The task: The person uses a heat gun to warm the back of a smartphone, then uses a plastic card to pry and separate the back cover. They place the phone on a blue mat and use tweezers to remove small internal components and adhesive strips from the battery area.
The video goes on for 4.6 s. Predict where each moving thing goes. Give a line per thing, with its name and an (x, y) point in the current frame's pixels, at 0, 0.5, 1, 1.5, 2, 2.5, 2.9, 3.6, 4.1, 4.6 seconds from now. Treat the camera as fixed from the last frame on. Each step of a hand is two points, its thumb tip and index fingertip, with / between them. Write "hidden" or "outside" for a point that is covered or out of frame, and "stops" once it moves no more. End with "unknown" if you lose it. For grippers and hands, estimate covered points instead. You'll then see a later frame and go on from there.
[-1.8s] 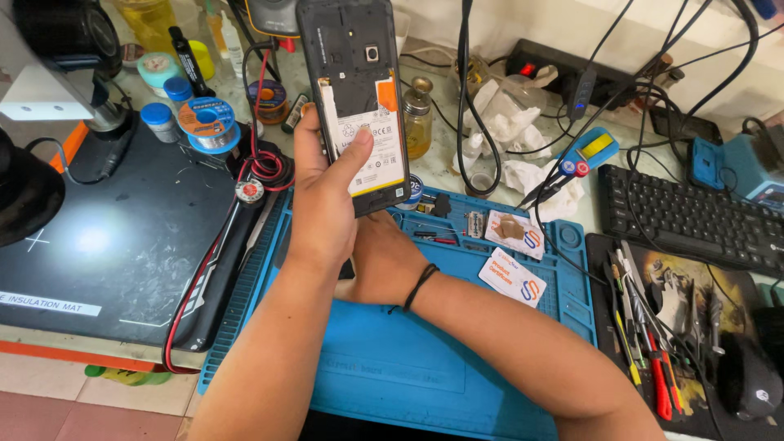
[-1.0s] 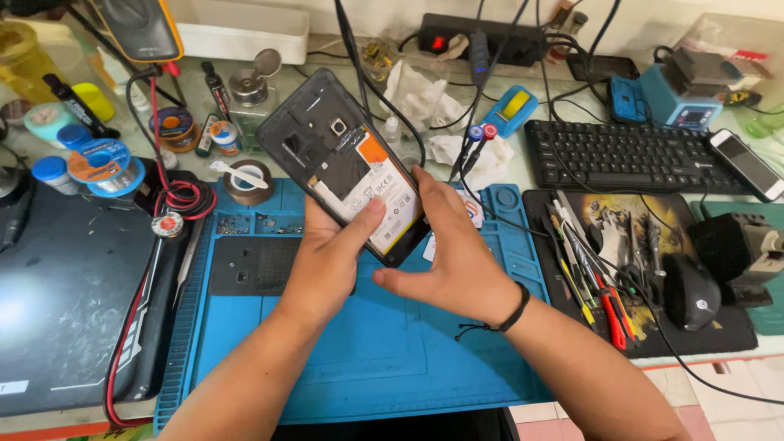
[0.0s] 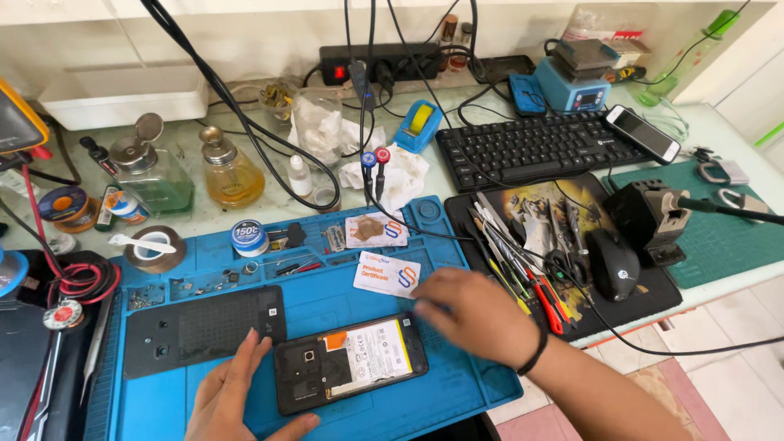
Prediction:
white product certificate card: (387, 274) (387, 274) (387, 274) (388, 271) (505, 236) (488, 245) stops
metal tweezers: hidden hidden (468, 223) (410, 252) (542, 220) (418, 281) (393, 311) (356, 324) (281, 341) hidden
left hand: (309, 416)/(248, 331) (316, 418)/(262, 331) (319, 425)/(270, 337) (315, 425)/(271, 337) (317, 417)/(273, 333) (317, 415)/(275, 338) (274, 382)/(232, 323) (308, 405)/(234, 317) (311, 408)/(221, 319) (311, 408)/(230, 321)
right hand: (428, 312)/(421, 288) (493, 252)/(503, 240) (470, 245)/(477, 231) (407, 277)/(412, 251) (528, 233)/(542, 219) (421, 300)/(416, 273) (384, 347)/(385, 303) (378, 328)/(373, 314) (295, 339)/(294, 325) (272, 352)/(257, 331)

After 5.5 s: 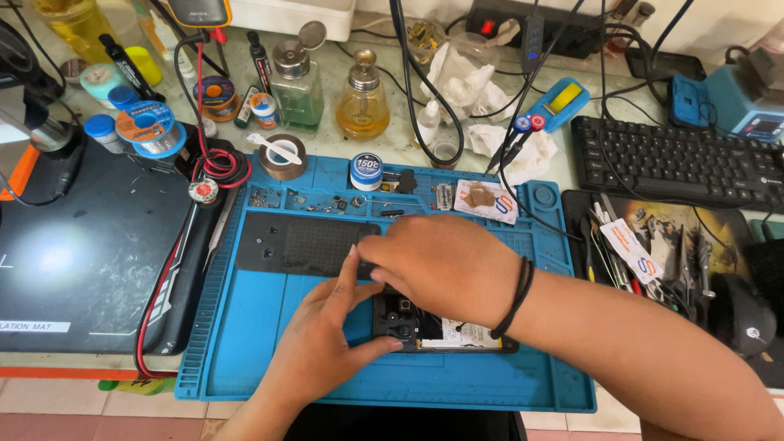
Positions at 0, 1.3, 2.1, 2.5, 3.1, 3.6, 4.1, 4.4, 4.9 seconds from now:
metal tweezers: hidden (316, 193) (313, 200) (422, 218) (450, 284) (426, 290) (426, 291) (424, 293) (453, 276)
left hand: (395, 347)/(346, 246) (388, 330)/(373, 289) (271, 221)/(260, 165) (289, 223)/(285, 183) (397, 349)/(404, 260) (415, 351)/(412, 292) (418, 348)/(412, 293) (419, 347)/(413, 293) (398, 302)/(394, 292)
right hand: (381, 289)/(374, 266) (313, 198)/(316, 190) (311, 204)/(314, 197) (414, 223)/(420, 213) (451, 286)/(457, 280) (423, 295)/(419, 272) (426, 297)/(419, 276) (426, 302)/(425, 284) (464, 273)/(468, 265)

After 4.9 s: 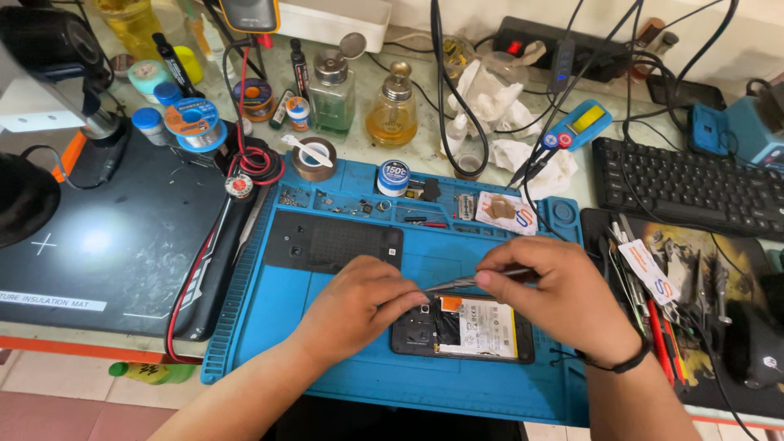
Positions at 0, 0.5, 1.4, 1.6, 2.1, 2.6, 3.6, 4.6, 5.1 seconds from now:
black smartphone with exposed battery: (462, 327) (462, 327) (455, 326) (449, 330) (440, 340) (436, 344) (452, 331) (461, 327) (461, 328)
metal tweezers: (472, 282) (463, 259) (454, 308) (437, 311) hidden hidden (444, 324) (480, 261) (482, 304)
left hand: (417, 303)/(413, 294) (303, 198)/(291, 199) (419, 355)/(389, 261) (417, 357)/(391, 266) (424, 360)/(411, 317) (423, 365)/(415, 324) (412, 339)/(409, 321) (304, 196)/(296, 193) (421, 355)/(399, 266)
right hand: (482, 279)/(487, 272) (481, 255)/(483, 254) (459, 315)/(460, 304) (440, 317)/(444, 304) (437, 337)/(417, 313) (436, 338)/(422, 315) (465, 335)/(459, 326) (497, 263)/(491, 260) (501, 302)/(504, 296)

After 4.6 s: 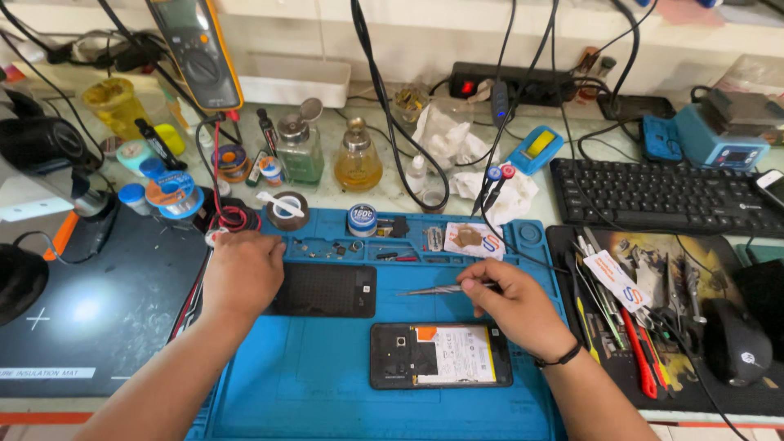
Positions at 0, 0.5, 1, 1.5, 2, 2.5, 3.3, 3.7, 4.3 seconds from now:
black smartphone with exposed battery: (440, 355) (439, 356) (438, 358) (435, 359) (427, 366) (424, 367) (421, 370) (411, 374) (429, 359)
metal tweezers: (451, 289) (446, 331) (431, 339) (430, 343) hidden hidden hidden hidden (426, 340)
left hand: (282, 249)/(276, 247) (399, 388)/(369, 304) (401, 393)/(364, 304) (400, 395)/(362, 305) (400, 394)/(366, 310) (398, 391)/(399, 347) (398, 391)/(386, 336) (398, 392)/(387, 339) (374, 363)/(370, 356)
right hand: (466, 290)/(461, 287) (462, 326)/(466, 320) (441, 342)/(448, 332) (441, 342)/(450, 334) (398, 341)/(415, 333) (420, 346)/(407, 335) (408, 360)/(400, 344) (415, 366)/(405, 348) (445, 344)/(446, 331)

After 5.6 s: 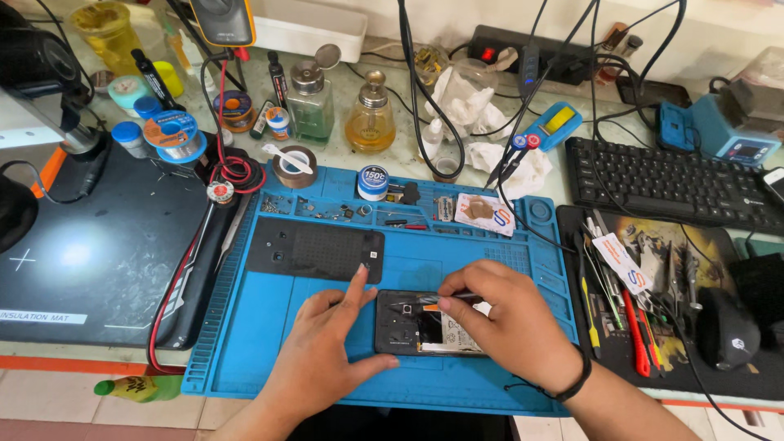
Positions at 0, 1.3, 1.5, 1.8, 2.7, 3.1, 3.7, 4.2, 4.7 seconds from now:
black smartphone with exposed battery: (441, 325) (438, 342) (430, 345) (424, 342) (447, 327) stops
metal tweezers: (436, 300) hidden hidden hidden (428, 300) (440, 284) (450, 276) (448, 274) (437, 293)
left hand: (393, 367)/(358, 265) (396, 365)/(379, 282) (396, 366)/(376, 280) (395, 366)/(381, 289) (380, 327)/(379, 316) (325, 252)/(320, 245) (308, 204)/(291, 181) (398, 363)/(381, 269) (398, 369)/(377, 269)
right hand: (444, 306)/(447, 296) (400, 301)/(393, 287) (395, 303)/(388, 284) (400, 306)/(399, 293) (440, 294)/(442, 295) (455, 282)/(455, 282) (456, 279)/(459, 273) (462, 273)/(464, 271) (447, 296)/(453, 288)

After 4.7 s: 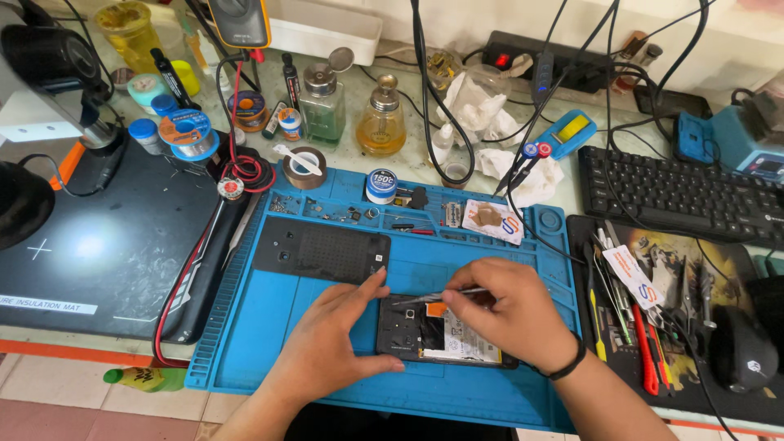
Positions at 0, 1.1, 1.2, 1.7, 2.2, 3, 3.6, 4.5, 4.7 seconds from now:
black smartphone with exposed battery: (446, 331) (437, 335) (434, 335) (384, 344) (387, 341) (414, 341) (445, 333) stops
metal tweezers: (439, 296) (425, 308) (424, 308) hidden hidden hidden (421, 294) (459, 270) (459, 268)
left hand: (396, 370)/(379, 269) (396, 371)/(384, 278) (396, 370)/(384, 278) (396, 367)/(384, 311) (396, 369)/(386, 310) (397, 362)/(387, 297) (367, 315)/(360, 276) (282, 207)/(270, 165) (326, 251)/(310, 216)
right hand: (449, 300)/(455, 292) (422, 310)/(440, 303) (417, 314)/(433, 306) (390, 342)/(372, 320) (389, 335)/(378, 320) (407, 327)/(403, 316) (437, 297)/(437, 286) (469, 279)/(472, 267) (468, 276)/(471, 266)

